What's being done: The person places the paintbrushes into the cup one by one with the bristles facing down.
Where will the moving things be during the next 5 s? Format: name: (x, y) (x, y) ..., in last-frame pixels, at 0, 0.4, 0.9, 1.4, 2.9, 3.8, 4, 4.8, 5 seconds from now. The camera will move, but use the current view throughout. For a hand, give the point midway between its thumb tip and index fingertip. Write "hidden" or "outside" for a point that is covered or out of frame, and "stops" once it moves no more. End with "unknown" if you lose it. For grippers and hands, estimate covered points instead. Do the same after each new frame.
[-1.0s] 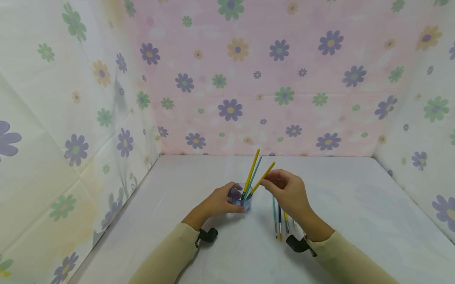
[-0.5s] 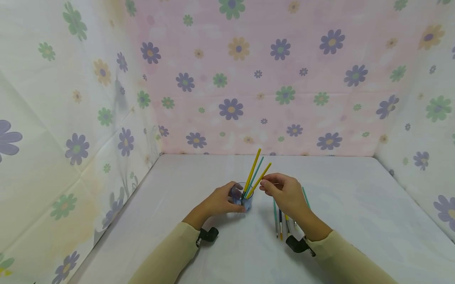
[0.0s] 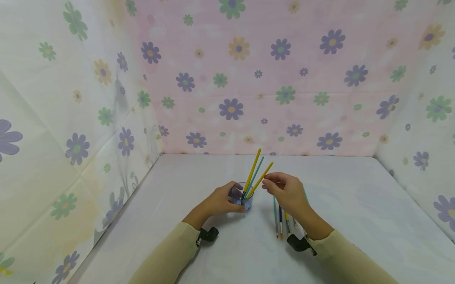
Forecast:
right hand: (259, 180) (262, 178) (267, 175) (277, 171) (296, 185) (302, 196) (303, 198) (304, 202) (304, 202)

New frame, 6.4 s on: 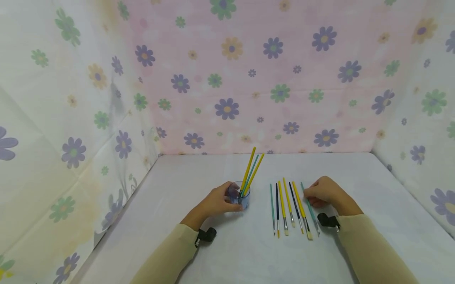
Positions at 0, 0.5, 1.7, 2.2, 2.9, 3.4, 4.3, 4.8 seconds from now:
teal paintbrush: (310, 209) (310, 205) (309, 195) (304, 187) (297, 176) (291, 167) (277, 165) (268, 170)
right hand: (303, 196) (304, 190) (302, 179) (300, 171) (297, 163) (290, 160) (278, 160) (268, 165)

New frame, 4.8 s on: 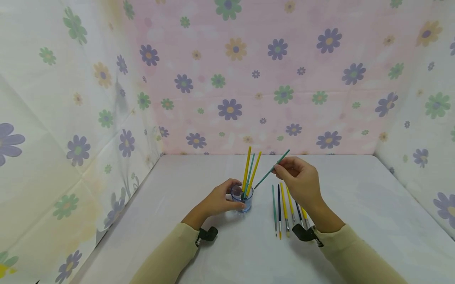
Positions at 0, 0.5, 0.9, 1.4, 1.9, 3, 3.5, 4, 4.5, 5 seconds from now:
teal paintbrush: (271, 171) (263, 177) (259, 183) (255, 179) stops
right hand: (271, 166) (264, 172) (259, 178) (257, 179) (263, 175) (283, 175) (291, 182) (297, 187) (299, 192) (300, 194)

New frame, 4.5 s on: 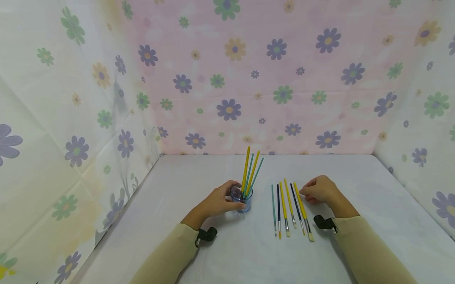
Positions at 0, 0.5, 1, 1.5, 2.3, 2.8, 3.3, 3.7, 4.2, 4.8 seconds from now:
thick yellow paintbrush: (304, 211) (304, 211) (304, 211) (306, 211) (306, 209) (303, 202) (300, 194) (298, 189) (295, 182) (290, 174)
right hand: (298, 192) (299, 194) (295, 199) (297, 199) (297, 198) (296, 189) (295, 181) (294, 175) (292, 170) (288, 164)

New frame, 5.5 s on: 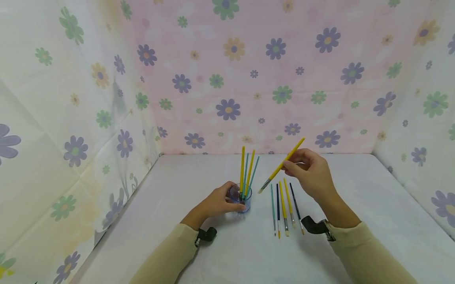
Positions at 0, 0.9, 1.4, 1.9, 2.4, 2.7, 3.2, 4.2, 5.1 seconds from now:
thick yellow paintbrush: (282, 166) (269, 173) (266, 175) (265, 175) (261, 180) (259, 183) (253, 179) stops
right hand: (280, 160) (269, 168) (266, 169) (265, 169) (261, 175) (258, 178) (257, 179) (266, 176) (283, 173)

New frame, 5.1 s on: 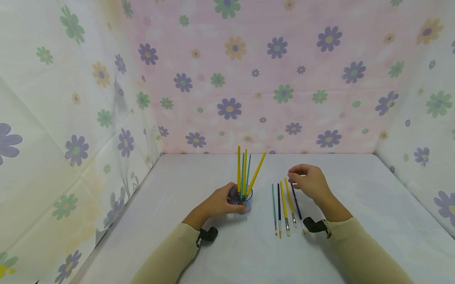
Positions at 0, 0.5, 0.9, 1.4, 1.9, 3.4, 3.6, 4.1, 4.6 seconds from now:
right hand: (284, 172) (290, 173) (291, 179) (291, 187) (291, 193) (291, 198) stops

